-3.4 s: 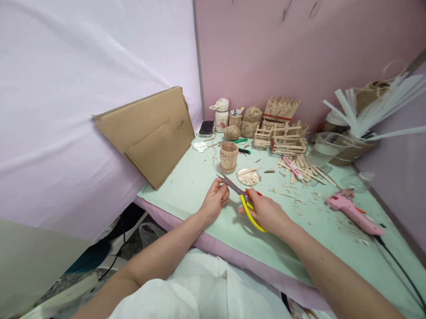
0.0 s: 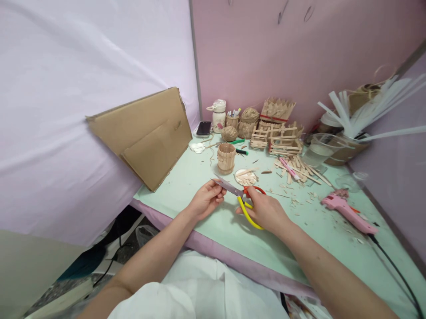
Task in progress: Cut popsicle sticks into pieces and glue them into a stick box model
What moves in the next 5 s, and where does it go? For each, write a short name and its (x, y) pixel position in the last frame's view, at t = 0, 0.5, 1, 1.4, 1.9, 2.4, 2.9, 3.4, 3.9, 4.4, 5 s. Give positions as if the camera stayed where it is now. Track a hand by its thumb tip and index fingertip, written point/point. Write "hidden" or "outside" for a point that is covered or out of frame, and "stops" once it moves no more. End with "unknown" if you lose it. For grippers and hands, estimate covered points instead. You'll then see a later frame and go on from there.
left hand: (223, 187)/(222, 184) (223, 189)/(221, 186) (223, 188)/(222, 186) (224, 188)/(223, 187) (224, 189)/(222, 189) (222, 190)/(222, 188) (224, 190)/(223, 189) (217, 181)/(215, 189) (222, 183)/(221, 180) stops
right hand: (239, 206)/(246, 198) (238, 206)/(245, 199) (238, 207)/(246, 199) (239, 207)/(246, 200) (238, 209)/(248, 206) (237, 211)/(245, 205) (240, 206)/(250, 209) (241, 205)/(251, 206) (242, 201)/(252, 203) stops

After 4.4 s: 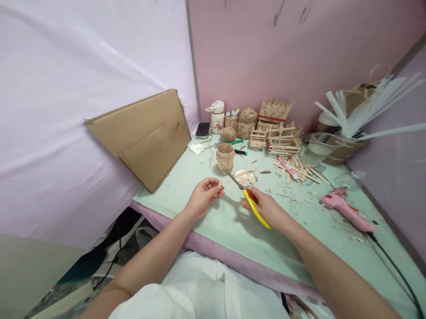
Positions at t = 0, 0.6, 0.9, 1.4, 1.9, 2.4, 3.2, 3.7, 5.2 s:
yellow and red handled scissors: (245, 191) (243, 194) (246, 194) (248, 194) (253, 190) (254, 190) (256, 193) (274, 163) (240, 193)
small popsicle stick piece: (220, 186) (220, 187) (228, 184) (232, 184) (236, 180) (241, 182) (242, 184) (230, 180) (225, 184)
left hand: (223, 186)/(220, 184) (224, 184)/(220, 181) (234, 180)/(228, 178) (235, 178)/(232, 178) (242, 173)/(236, 177) (246, 178)/(243, 180) (247, 181)/(244, 181) (233, 175)/(231, 177) (227, 186)/(226, 183)
right hand: (242, 202)/(251, 203) (241, 206)/(248, 203) (243, 203)/(252, 207) (243, 202)/(252, 208) (245, 195)/(255, 208) (248, 186)/(258, 206) (247, 190)/(259, 207) (273, 159)/(268, 177) (235, 204)/(242, 197)

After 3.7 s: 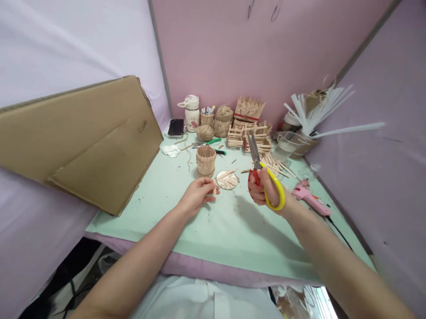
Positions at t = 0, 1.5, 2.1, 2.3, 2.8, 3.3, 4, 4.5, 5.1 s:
yellow and red handled scissors: (260, 168) (226, 201) (227, 205) (226, 204) (227, 209) (227, 206) (240, 193) (254, 188) (238, 191)
small popsicle stick piece: (215, 189) (211, 196) (208, 197) (207, 197) (206, 202) (199, 205) (212, 201) (230, 212) (220, 210)
left hand: (218, 183)/(215, 185) (214, 198)/(212, 194) (212, 201)/(211, 198) (211, 202)/(211, 199) (211, 207)/(213, 202) (204, 208)/(202, 205) (217, 199)/(213, 195) (233, 212)/(230, 208) (225, 203)/(222, 205)
right hand: (260, 166)/(254, 182) (223, 215)/(228, 204) (227, 215)/(233, 212) (225, 216)/(231, 210) (226, 220)/(232, 215) (226, 217)/(234, 214) (232, 200)/(239, 205) (236, 207)/(244, 201) (232, 204)/(239, 201)

